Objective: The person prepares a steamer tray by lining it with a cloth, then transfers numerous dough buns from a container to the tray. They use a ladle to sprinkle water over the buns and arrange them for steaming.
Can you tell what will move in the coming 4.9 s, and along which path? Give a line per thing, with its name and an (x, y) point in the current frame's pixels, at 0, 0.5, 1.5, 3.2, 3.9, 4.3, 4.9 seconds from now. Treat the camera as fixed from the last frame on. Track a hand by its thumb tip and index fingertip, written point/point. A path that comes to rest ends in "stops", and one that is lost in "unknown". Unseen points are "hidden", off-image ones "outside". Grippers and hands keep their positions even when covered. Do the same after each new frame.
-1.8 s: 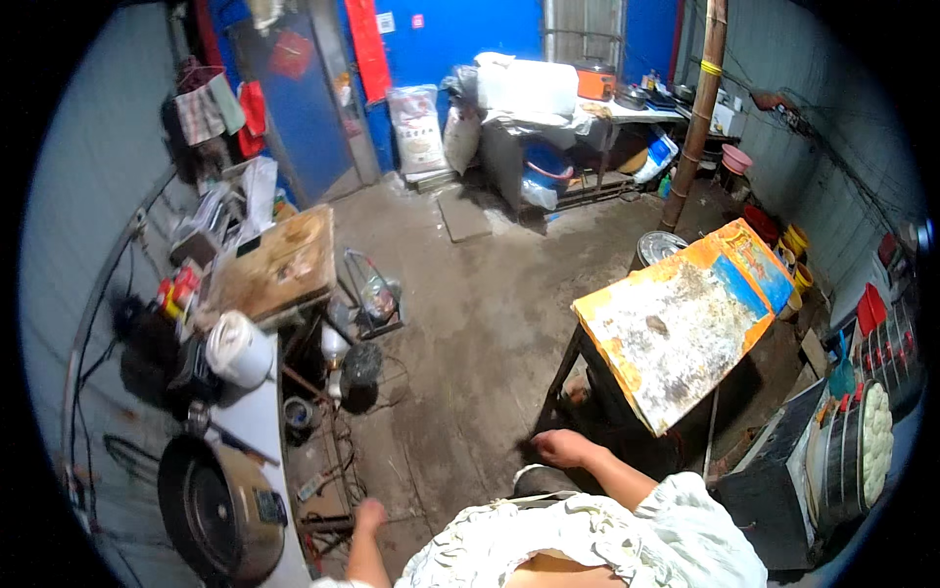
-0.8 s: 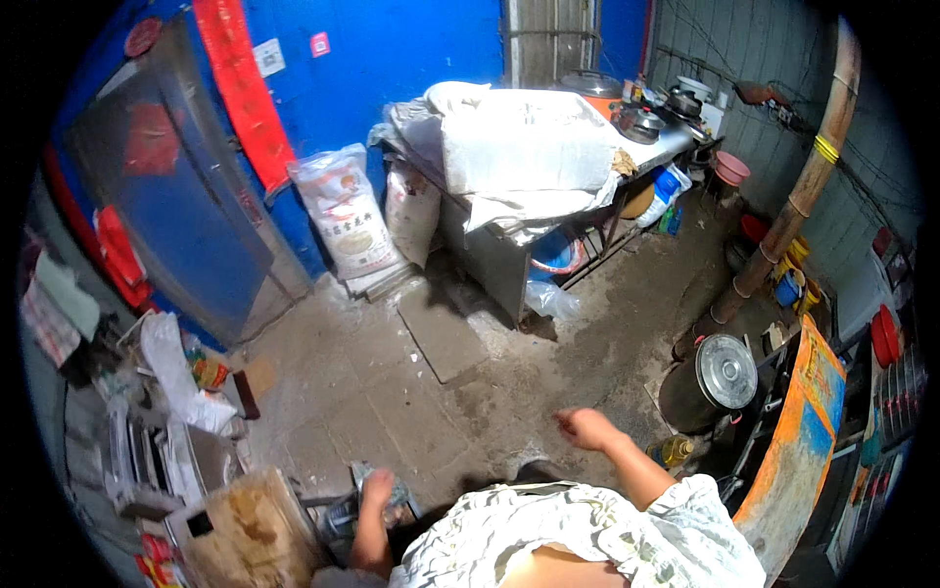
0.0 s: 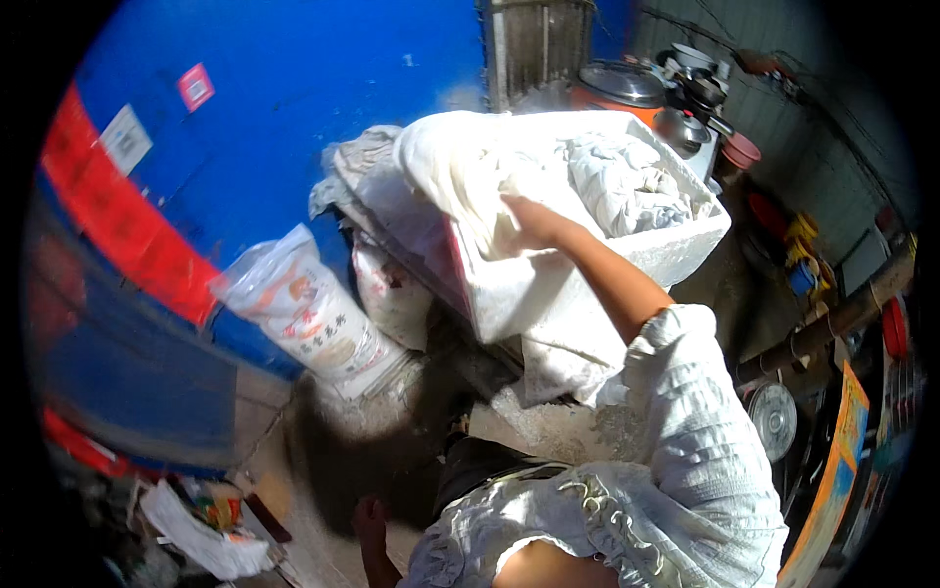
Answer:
white foam box with red sign: (587, 243) (587, 243) (587, 243) (595, 195) (797, 539) outside hidden
cream padded liner cloth: (458, 173) (576, 114) (620, 565) hidden (577, 461) outside outside
crumpled white quilt bundle: (617, 184) (617, 184) (583, 189) hidden (462, 198) (478, 201) (478, 201)
left hand: (378, 500)/(378, 496) (407, 185)/(418, 165) (622, 224)/(643, 215) unknown
right hand: (510, 243)/(505, 194) (679, 74)/(662, 87) outside (570, 187)/(597, 172) unknown

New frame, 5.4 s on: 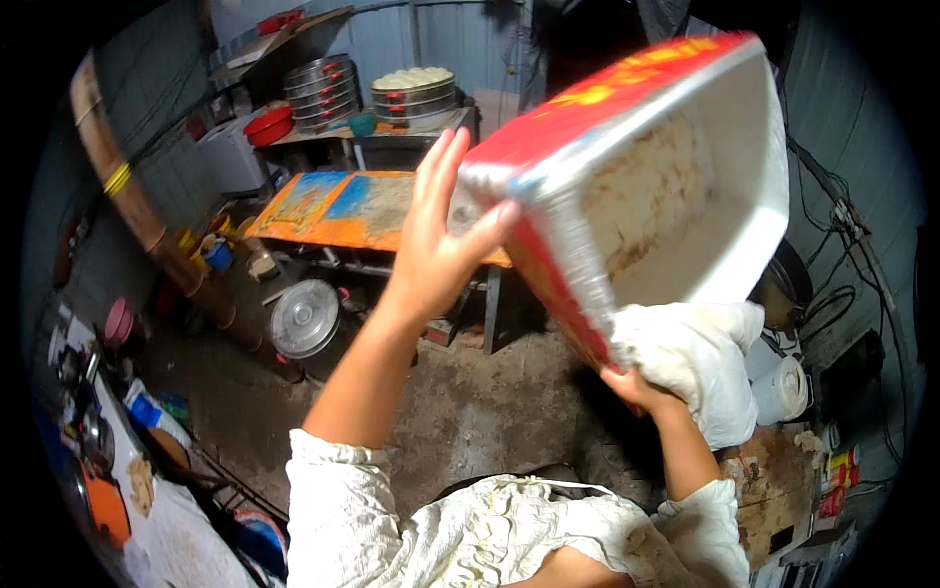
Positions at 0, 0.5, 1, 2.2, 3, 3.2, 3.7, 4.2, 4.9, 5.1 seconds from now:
white foam box with red sign: (632, 191) (532, 141) (422, 187) (448, 187) stops
cream padded liner cloth: (698, 360) (647, 208) (668, 177) (592, 83) (523, 57) (502, 49) (470, 54) (455, 67) (473, 141) (461, 147)
left hand: (517, 220)/(456, 142) (453, 193)/(447, 186) (401, 229)/(401, 232) (575, 100)/(566, 94) outside outside outside (506, 3)/(499, 7) (516, 142)/(515, 140) (511, 148)/(510, 147)
right hand: (603, 368)/(608, 338) (633, 202)/(632, 190) (687, 147)/(681, 146) (601, 65)/(592, 62) (558, 85)/(551, 73) (539, 44)/(532, 37) (462, 6)/(460, 3) outside (405, 141)/(394, 137) (387, 155)/(377, 149)

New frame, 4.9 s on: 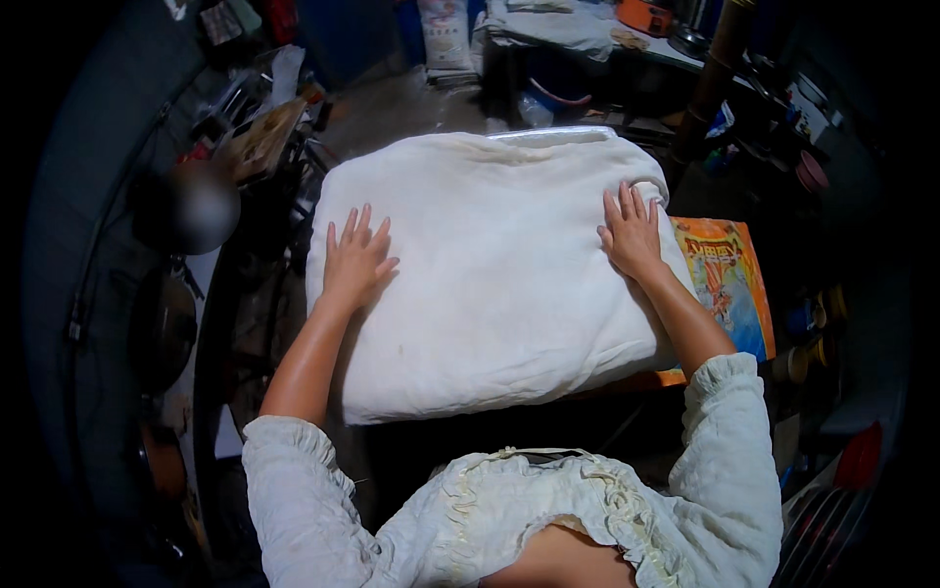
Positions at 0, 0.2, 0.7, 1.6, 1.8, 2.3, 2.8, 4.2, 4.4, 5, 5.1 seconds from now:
cream padded liner cloth: (492, 272) (489, 215) (500, 216) (505, 214) (502, 234) stops
left hand: (387, 235)/(380, 196) (390, 203)/(384, 168) (351, 149)/(346, 137) (418, 187)/(402, 155) (417, 204)/(401, 178) (420, 230)/(408, 216) (436, 251)/(433, 246) (419, 226)/(420, 223) (413, 230)/(412, 228) (420, 286)/(415, 281) (417, 298)/(414, 294)
right hand: (602, 192)/(605, 157) (597, 156)/(597, 125) (636, 108)/(635, 97) (568, 157)/(565, 126) (554, 181)/(554, 150) (549, 170)/(559, 153) (560, 211)/(557, 208) (463, 274)/(465, 273) (454, 305)/(456, 304) (465, 291)/(466, 287) (462, 293)/(462, 290)

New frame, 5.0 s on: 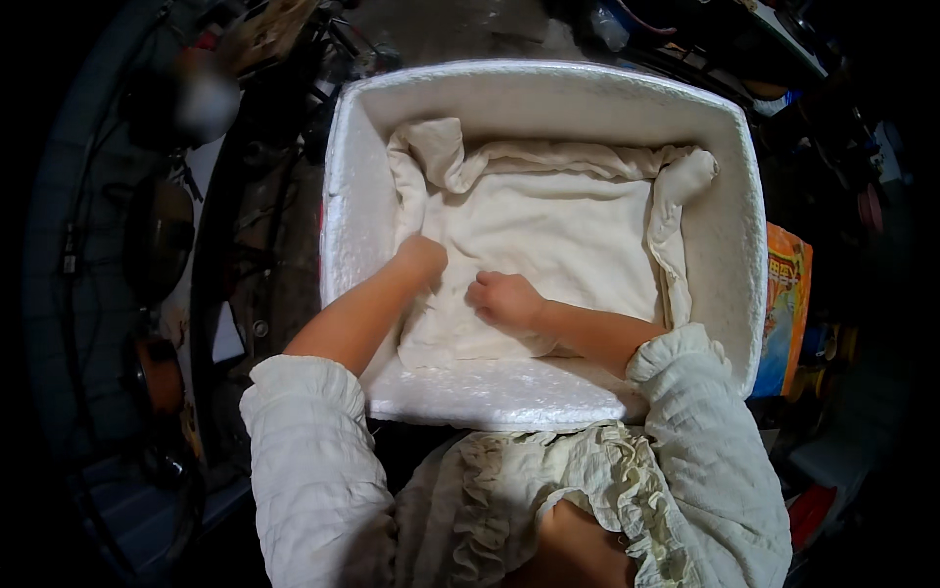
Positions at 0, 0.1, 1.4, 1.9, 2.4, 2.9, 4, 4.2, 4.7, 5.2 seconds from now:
cream padded liner cloth: (540, 247) (541, 246) (539, 253) (537, 254) (538, 255) (538, 248) (618, 261) stops
left hand: (433, 279)/(429, 269) (426, 298)/(425, 288) (437, 211)/(436, 200) (437, 209)/(434, 201) (444, 222)/(447, 219) (448, 202)/(447, 177) (627, 363)/(655, 349) (754, 426)/(765, 417) (660, 580)/(655, 568) (671, 564)/(669, 559)
right hand: (483, 310)/(486, 305) (480, 307)/(480, 303) (519, 203)/(517, 195) (521, 203)/(518, 194) (519, 228)/(516, 222) (490, 236)/(486, 226) (685, 489)/(691, 484) (658, 555)/(667, 552) outside outside

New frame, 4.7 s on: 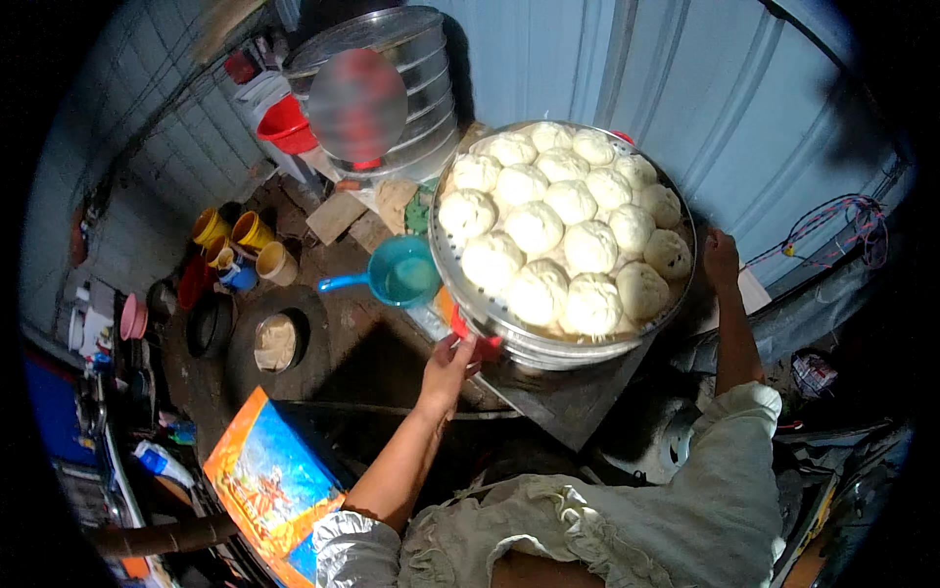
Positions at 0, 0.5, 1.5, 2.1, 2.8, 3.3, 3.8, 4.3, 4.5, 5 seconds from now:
metal steamer tray of buns: (562, 232) (559, 236) (434, 263) (249, 452) (262, 489) stops
blue-green plastic ladle: (401, 272) (401, 272) (401, 272) (401, 272) (401, 272) (401, 272) (417, 240) (393, 255) (338, 297) (279, 481)
left hand: (468, 335)/(470, 336) (449, 312)/(451, 308) (338, 426)/(326, 406) (279, 569)/(264, 560) outside outside outside (292, 578)/(266, 559) (271, 515)/(241, 502) (349, 522)/(362, 527)
right hand: (711, 234)/(713, 231) (694, 228)/(695, 238) (651, 151)/(647, 141) (265, 327)/(265, 319) (269, 379)/(268, 366) (319, 387)/(337, 397) (437, 247)/(427, 272) (424, 268)/(428, 272) (386, 299)/(388, 303) (335, 411)/(348, 414)

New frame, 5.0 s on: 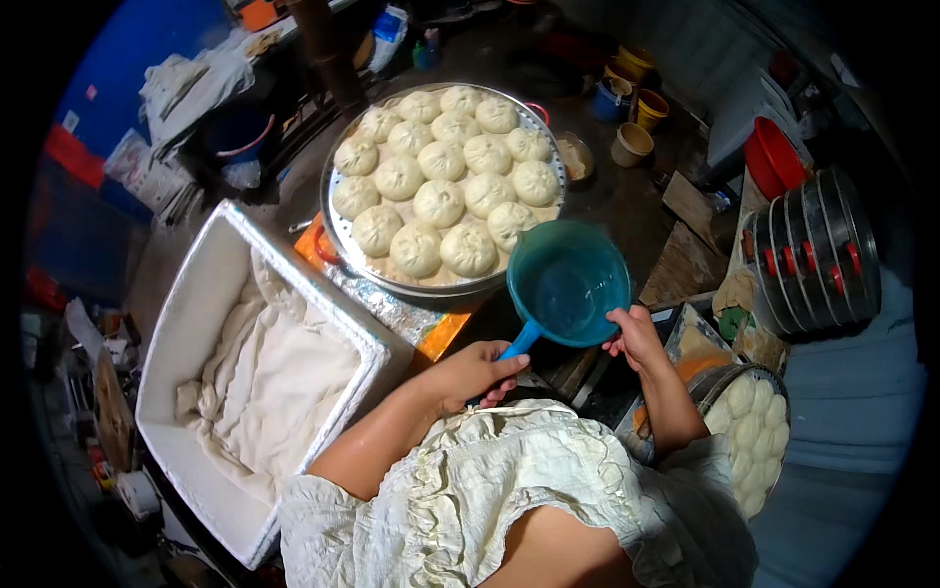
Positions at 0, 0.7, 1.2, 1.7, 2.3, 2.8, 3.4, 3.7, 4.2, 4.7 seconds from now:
blue-green plastic ladle: (567, 285) (474, 350) (449, 335) (426, 296) (401, 162) (410, 117) (454, 104) (467, 133) (465, 181) (444, 221)
left hand: (528, 363)/(519, 372) (486, 412)/(476, 424) (467, 434)/(468, 441) (472, 414)/(477, 418) (441, 321)/(446, 337) (424, 276)/(429, 291) (449, 264)/(452, 280) (468, 298)/(468, 314) (478, 341)/(481, 356) (481, 366)/(481, 380)
right hand: (609, 311)/(603, 320) (506, 273)/(526, 285) (419, 249)/(422, 262) (367, 262)/(384, 261) (390, 245)/(400, 249) (421, 92)/(414, 99) (438, 99)/(444, 106) (447, 130)/(446, 146) (448, 124)/(453, 131) (423, 280)/(441, 281)

